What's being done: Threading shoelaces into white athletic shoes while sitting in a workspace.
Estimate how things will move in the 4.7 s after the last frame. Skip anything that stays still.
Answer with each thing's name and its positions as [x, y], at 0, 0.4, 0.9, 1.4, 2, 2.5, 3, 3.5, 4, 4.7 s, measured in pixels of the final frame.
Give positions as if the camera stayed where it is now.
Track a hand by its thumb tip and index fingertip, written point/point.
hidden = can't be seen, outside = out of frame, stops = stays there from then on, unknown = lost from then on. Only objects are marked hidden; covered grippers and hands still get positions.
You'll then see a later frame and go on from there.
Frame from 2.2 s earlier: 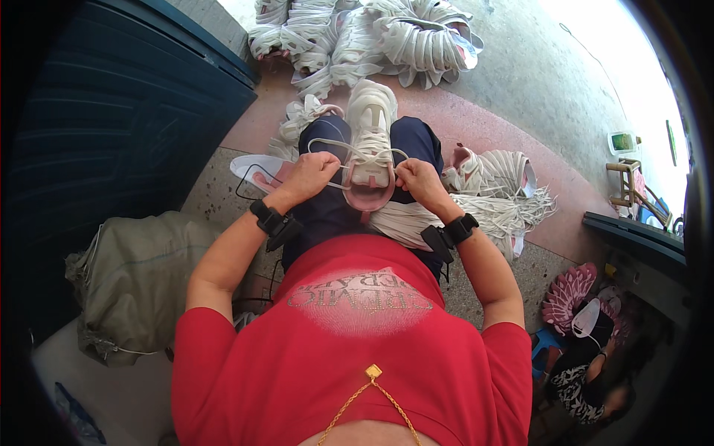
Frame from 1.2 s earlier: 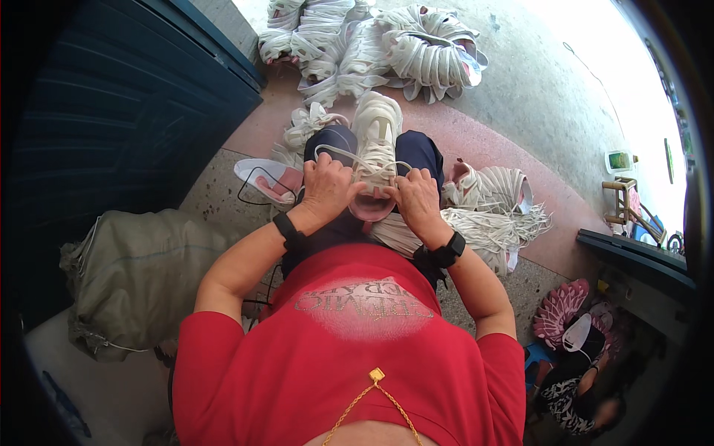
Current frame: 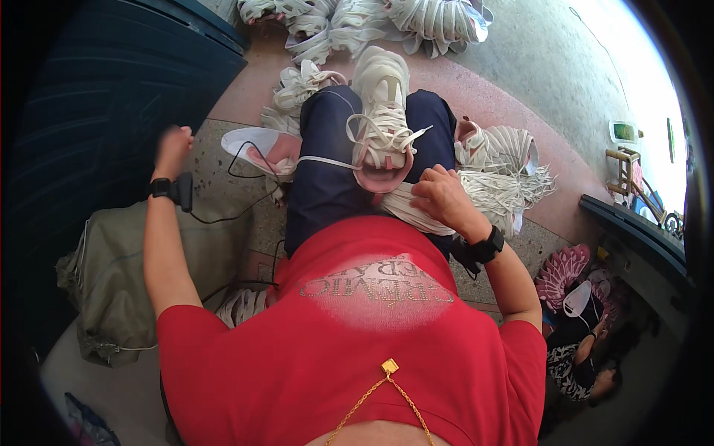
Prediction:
white and pink shoe upper: [263, 152] [263, 152] [218, 130] [332, 61] [385, 157] [386, 169] [387, 139] [386, 159] [413, 188] [402, 141]
white flat shoelace: hidden hidden hidden hidden hidden [512, 201] [573, 201] [623, 271] [577, 162] [368, 178]
left hand: [190, 134]/[192, 133] [135, 177]/[136, 177] [189, 135]/[191, 127] [278, 60]/[271, 6] [313, 181]/[312, 157] [377, 233]/[389, 215] [384, 200]/[394, 182] [382, 218]/[387, 202] [440, 180]/[438, 181] [357, 163]/[354, 165]
right hand: [416, 202]/[418, 198] [410, 199]/[415, 195] [408, 192]/[405, 184] [293, 151]/[301, 119] [429, 148]/[405, 142] [592, 209]/[582, 189] [634, 204]/[632, 161] unknown

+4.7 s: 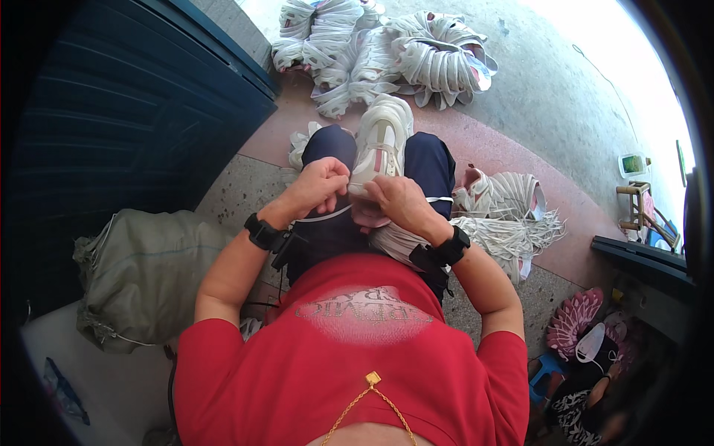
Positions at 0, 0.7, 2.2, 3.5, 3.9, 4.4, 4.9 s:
white and pink shoe upper: [377, 159] [379, 166] [376, 171] [383, 176] [383, 176] [380, 186] [380, 185]
white flat shoelace: [355, 194] [371, 189] [379, 153] [367, 147] [403, 149] [406, 155] [400, 152]
left hand: [346, 181]/[345, 184] [362, 196]/[358, 195] [377, 154]/[386, 140] [53, 236]/[57, 231] [144, 130]/[149, 130] [395, 162]/[394, 169] [395, 148]/[396, 155]
right hand: [370, 185]/[374, 185] [378, 197]/[378, 189] [389, 157]/[390, 154] [639, 298]/[641, 292] [628, 220]/[631, 210] [425, 175]/[415, 166] [410, 160]/[407, 160]

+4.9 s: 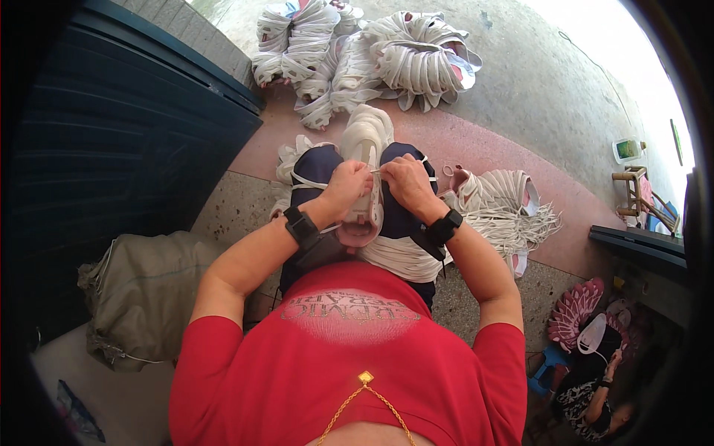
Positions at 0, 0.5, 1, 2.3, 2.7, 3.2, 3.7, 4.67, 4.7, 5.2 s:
white flat shoelace: [376, 171] [375, 166] [379, 167] [350, 150] [353, 150] [352, 169] [351, 168] [365, 154] [364, 154] [380, 178]
left hand: [370, 168]/[373, 174] [357, 163]/[362, 154] [375, 181]/[368, 178] [338, 166]/[337, 166] [343, 167]/[341, 165] [346, 184]/[342, 174] [341, 183]/[345, 173] [358, 162]/[361, 153] [353, 159]/[357, 149] [336, 151]/[338, 149]
right hand: [387, 177]/[384, 177] [378, 180]/[384, 176] [380, 187]/[379, 180] [359, 158]/[371, 161] [360, 157]/[372, 161] [353, 177]/[361, 181] [359, 184]/[365, 184] [370, 159]/[365, 152] [372, 160]/[365, 154] [647, 102]/[610, 59]

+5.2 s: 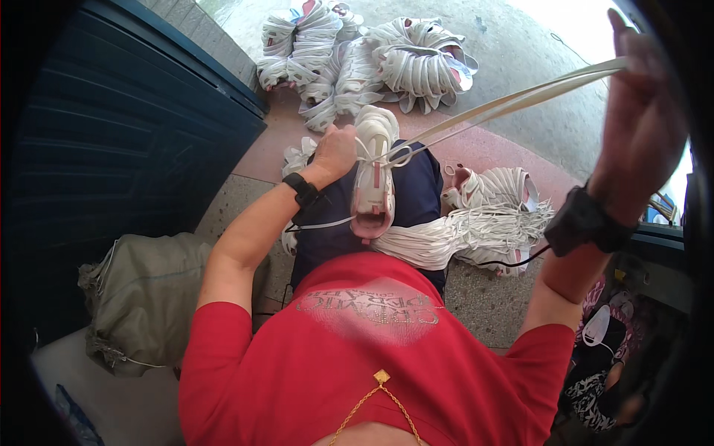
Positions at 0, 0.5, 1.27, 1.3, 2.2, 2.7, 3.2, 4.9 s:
white flat shoelace: [430, 136] [471, 136] [475, 129] [475, 125] [391, 159] [382, 161] [376, 158] [394, 160]
left hand: [357, 141]/[359, 139] [386, 152]/[390, 146] [398, 161]/[402, 152] [398, 162]/[402, 153] [227, 53]/[220, 70] [251, 115]/[256, 124] [356, 167]/[356, 166] [384, 160]/[379, 155]

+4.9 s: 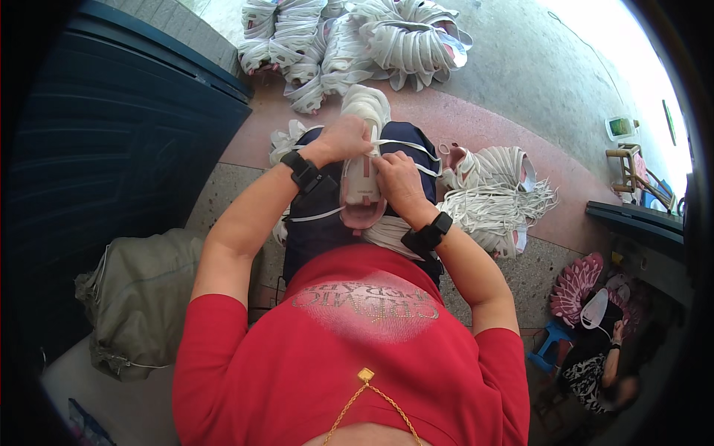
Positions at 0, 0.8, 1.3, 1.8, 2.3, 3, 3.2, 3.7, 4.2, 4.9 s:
white flat shoelace: [377, 146] [390, 160] [362, 151] [376, 153] [368, 162] [366, 157] [366, 158] [367, 159] [371, 159] [364, 158]
left hand: [367, 147]/[361, 142] [355, 137]/[358, 129] [343, 142]/[348, 129] [346, 141]/[350, 130] [141, 67]/[151, 72] [353, 150]/[343, 153] [353, 154]/[343, 156] [356, 148]/[342, 147] [363, 148]/[354, 148] [341, 161]/[339, 166]
right hand: [380, 172]/[376, 165] [667, 161]/[664, 155] [354, 165]/[361, 166] unknown

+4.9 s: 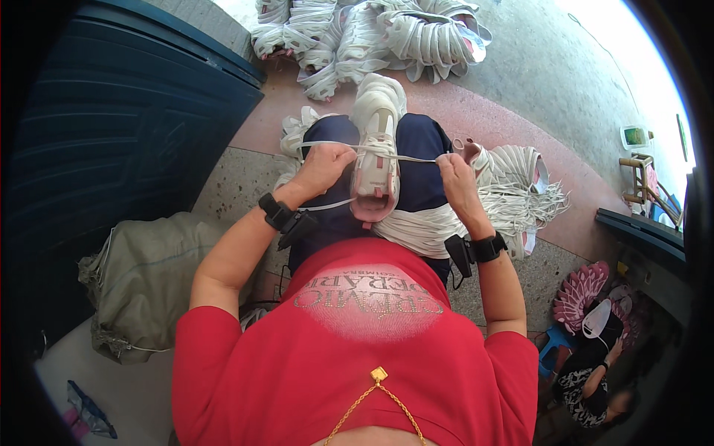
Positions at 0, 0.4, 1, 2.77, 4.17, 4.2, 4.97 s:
white flat shoelace: [378, 151] [378, 150] [379, 149] [398, 161] [382, 156] [379, 158] [378, 151]
left hand: [354, 152]/[352, 157] [353, 152]/[349, 156] [365, 166]/[355, 157] [365, 133]/[370, 118] [186, 31]/[195, 45] [143, 51]/[153, 57] [348, 162]/[348, 159]
right hand: [438, 160]/[437, 162] [410, 170]/[407, 171] [401, 163]/[402, 163] [645, 135]/[635, 145] [682, 191]/[682, 196] [669, 180]/[669, 183] [396, 172]/[397, 170]

